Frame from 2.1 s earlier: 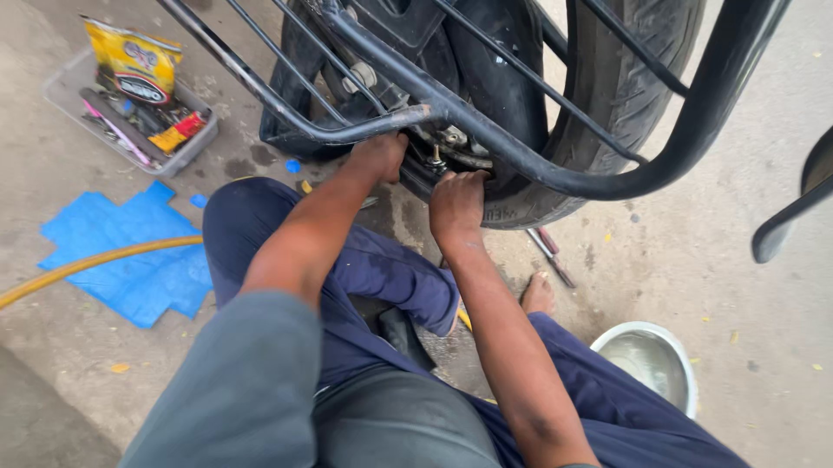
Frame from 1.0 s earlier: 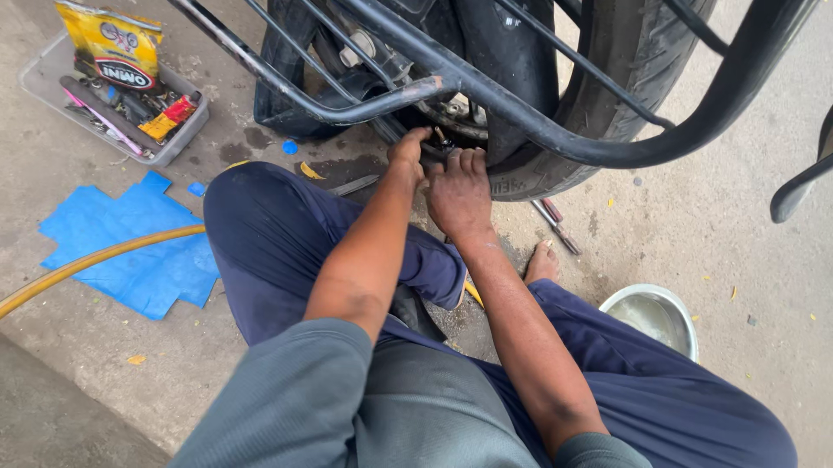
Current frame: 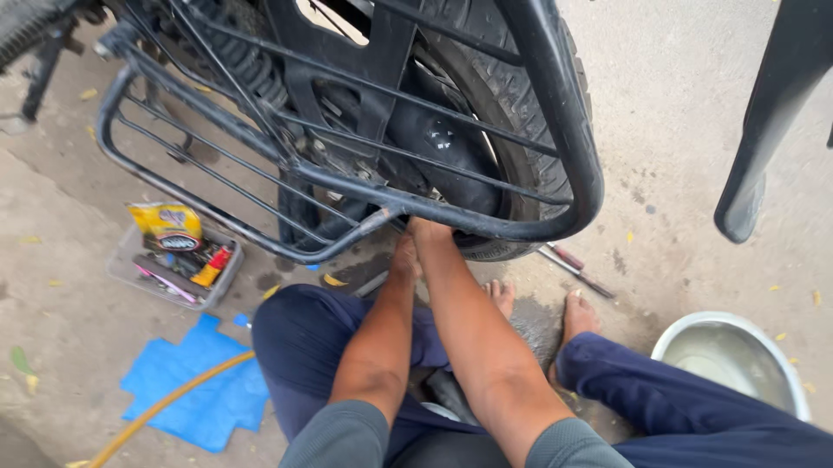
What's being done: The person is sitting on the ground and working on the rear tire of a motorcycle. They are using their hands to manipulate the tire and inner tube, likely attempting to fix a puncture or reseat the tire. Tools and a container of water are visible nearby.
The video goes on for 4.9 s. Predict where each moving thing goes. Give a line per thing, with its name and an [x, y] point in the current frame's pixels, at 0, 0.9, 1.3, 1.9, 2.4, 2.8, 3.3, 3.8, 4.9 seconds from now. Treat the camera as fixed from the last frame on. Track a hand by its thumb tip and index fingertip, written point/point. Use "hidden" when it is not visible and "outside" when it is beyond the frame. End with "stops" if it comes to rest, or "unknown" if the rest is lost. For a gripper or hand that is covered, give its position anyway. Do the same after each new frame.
black rubber inner tube: [302, 227] [320, 235] [325, 238] [318, 242] [302, 229] [304, 229] [305, 236] [303, 238] [313, 237]
left hand: [420, 203]/[434, 196] [418, 214]/[438, 211] [419, 215]/[440, 215] [414, 218]/[437, 218] [421, 214]/[435, 213] [422, 209]/[433, 204] [423, 213]/[438, 211] [423, 221]/[432, 223] [431, 216]/[443, 218]
right hand: [444, 177]/[434, 173] [445, 200]/[434, 199] [446, 195]/[434, 195] [450, 196]/[436, 199] [458, 184]/[445, 189] [455, 182]/[435, 188] [456, 180]/[439, 180] [456, 186]/[445, 184] [465, 192]/[449, 192]

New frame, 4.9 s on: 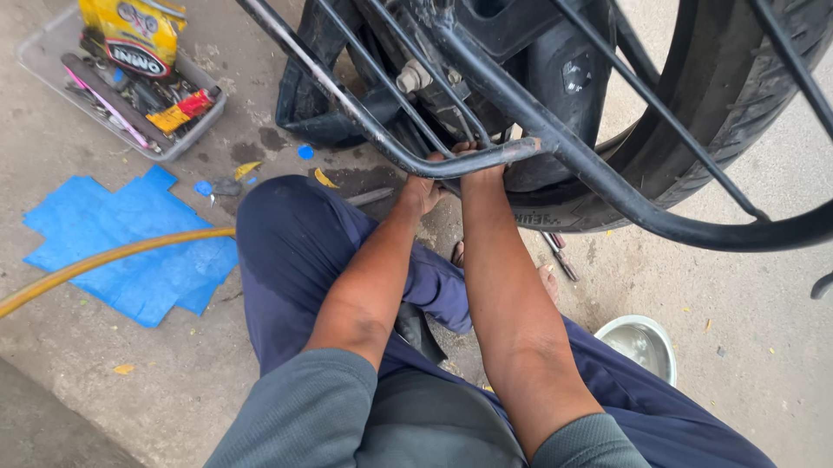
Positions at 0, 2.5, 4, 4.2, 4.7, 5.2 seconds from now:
left hand: [452, 145]/[461, 151] outside [486, 110]/[468, 106] [488, 107]/[469, 99] [481, 113]/[460, 99] [484, 100]/[467, 78]
right hand: [496, 133]/[478, 125] [482, 119]/[471, 115] [503, 132]/[471, 122] [504, 129]/[471, 120] [501, 128]/[466, 125] [491, 122]/[470, 109]

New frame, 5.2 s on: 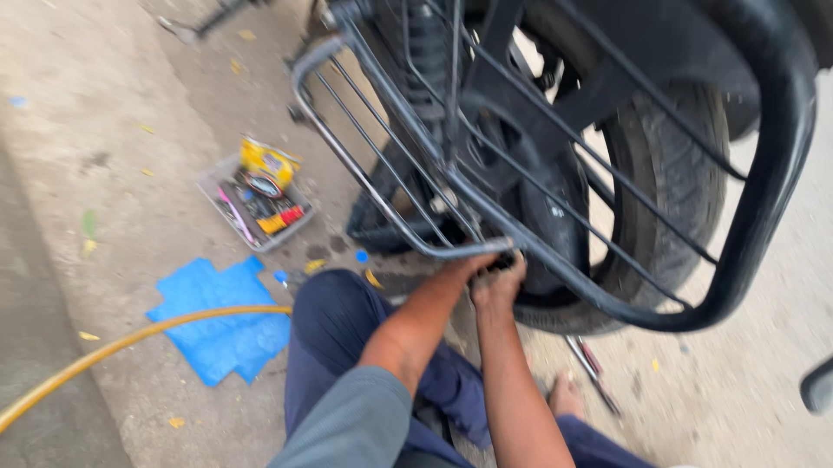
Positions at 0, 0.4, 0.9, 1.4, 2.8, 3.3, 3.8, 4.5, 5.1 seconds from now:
black motorcycle rear tire and wheel: [664, 214] [664, 214] [664, 214] [664, 214] [664, 214] [652, 265] [646, 264] [654, 286] [664, 293]
black rubber inner tube: [375, 227] [375, 224] [373, 227] [374, 227] [371, 232] [370, 231] [441, 296] [413, 235] [406, 246]
left hand: [513, 230]/[501, 214] [520, 234]/[518, 226] [513, 236]/[512, 224] [511, 241]/[502, 221] [462, 267]/[465, 261] [466, 264]/[467, 258] [477, 306]/[484, 306] [453, 286]/[452, 248] [444, 280]/[447, 261]
right hand: [520, 248]/[502, 237] [522, 248]/[507, 236] [521, 246]/[503, 229] [521, 241]/[500, 227] [528, 252]/[494, 255] [470, 280]/[474, 275] [528, 308]/[536, 309] [481, 306]/[506, 273] [449, 276]/[456, 258]

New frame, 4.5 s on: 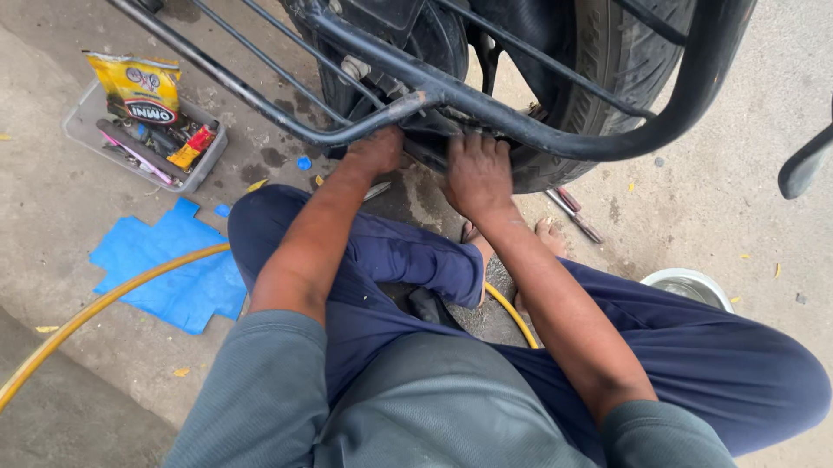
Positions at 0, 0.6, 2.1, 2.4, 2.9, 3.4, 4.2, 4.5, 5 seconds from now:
black motorcycle rear tire and wheel: [605, 91] [589, 112] [597, 90] [589, 83] [573, 97] [574, 100] [556, 90] [577, 78] [589, 49]
black rubber inner tube: [351, 117] [346, 133] [403, 141] [398, 125] [387, 117] [381, 123] [376, 124] [374, 118] [370, 118]
left hand: [411, 163]/[399, 121] [400, 159]/[399, 137] [406, 150]/[419, 155] [450, 172]/[431, 134] [453, 147]/[435, 125] [439, 185]/[421, 157] [416, 150]/[422, 127] [508, 166]/[518, 144] [524, 176]/[527, 140]
right hand: [442, 176]/[460, 132] [402, 153]/[405, 131] [471, 151]/[470, 141] [472, 129]/[472, 118] [456, 138]/[463, 130] [454, 183]/[464, 162] [419, 151]/[427, 140] [411, 159]/[415, 146] [420, 152]/[423, 146]

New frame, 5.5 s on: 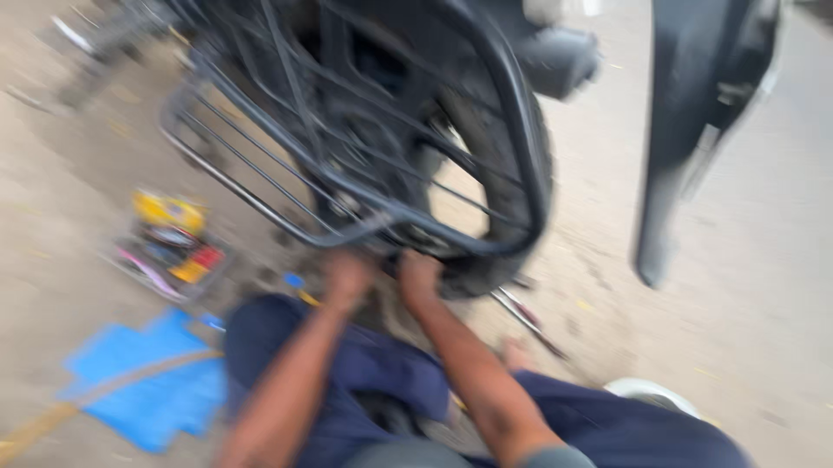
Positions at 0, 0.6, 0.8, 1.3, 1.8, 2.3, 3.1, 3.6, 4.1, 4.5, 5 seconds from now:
black motorcycle rear tire and wheel: [514, 182] [513, 198] [517, 221] [502, 229] [486, 230] [478, 236] [448, 222] [449, 207] [471, 207] [487, 208] [439, 221]
black rubber inner tube: [371, 254] [406, 273] [397, 256] [385, 256] [359, 245] [372, 252] [397, 256] [396, 259] [383, 253] [385, 265] [401, 268]
left hand: [383, 250]/[362, 230] [394, 255]/[393, 265] [365, 227]/[365, 232] [397, 281]/[391, 269] [405, 304]/[415, 271] [393, 291]/[396, 260] [400, 278]/[402, 263] [457, 288]/[463, 266] [401, 286]/[389, 263] [396, 308]/[389, 289] [412, 316]/[409, 265]
right hand: [410, 268]/[412, 267] [455, 276]/[458, 274] [449, 281]/[453, 279] [418, 270]/[416, 260] [409, 248]/[412, 239] [404, 281]/[416, 264] [382, 291]/[401, 278] [381, 295]/[392, 286] [384, 271]/[389, 267] [415, 266]/[414, 256] [399, 342]/[407, 353]

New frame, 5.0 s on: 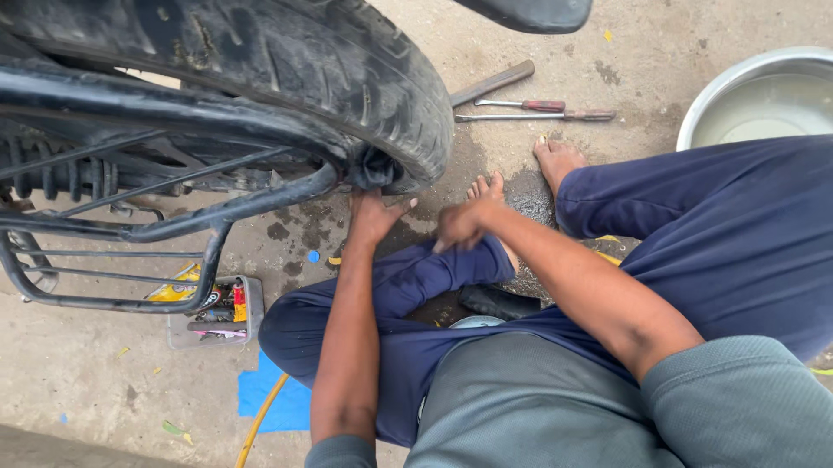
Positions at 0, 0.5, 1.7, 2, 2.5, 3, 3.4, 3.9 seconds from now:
black motorcycle rear tire and wheel: [364, 91] [342, 100] [320, 118] [309, 101] [312, 117] [301, 144] [323, 171] [307, 174]
black rubber inner tube: [374, 169] [361, 172] [307, 179] [342, 171] hidden hidden hidden hidden
left hand: [418, 202]/[379, 158] [420, 190]/[385, 162] [333, 145]/[326, 122] [362, 144]/[355, 120] [369, 190]/[365, 159] [340, 193]/[327, 162] [240, 196]/[284, 105] [286, 187]/[323, 158]
right hand: [425, 233]/[444, 233] [444, 73]/[406, 88] [457, 42]/[389, 78] [462, 29]/[387, 83] [454, 40]/[373, 86] [436, 80]/[389, 115] [431, 87]/[409, 74] [421, 87]/[399, 76]

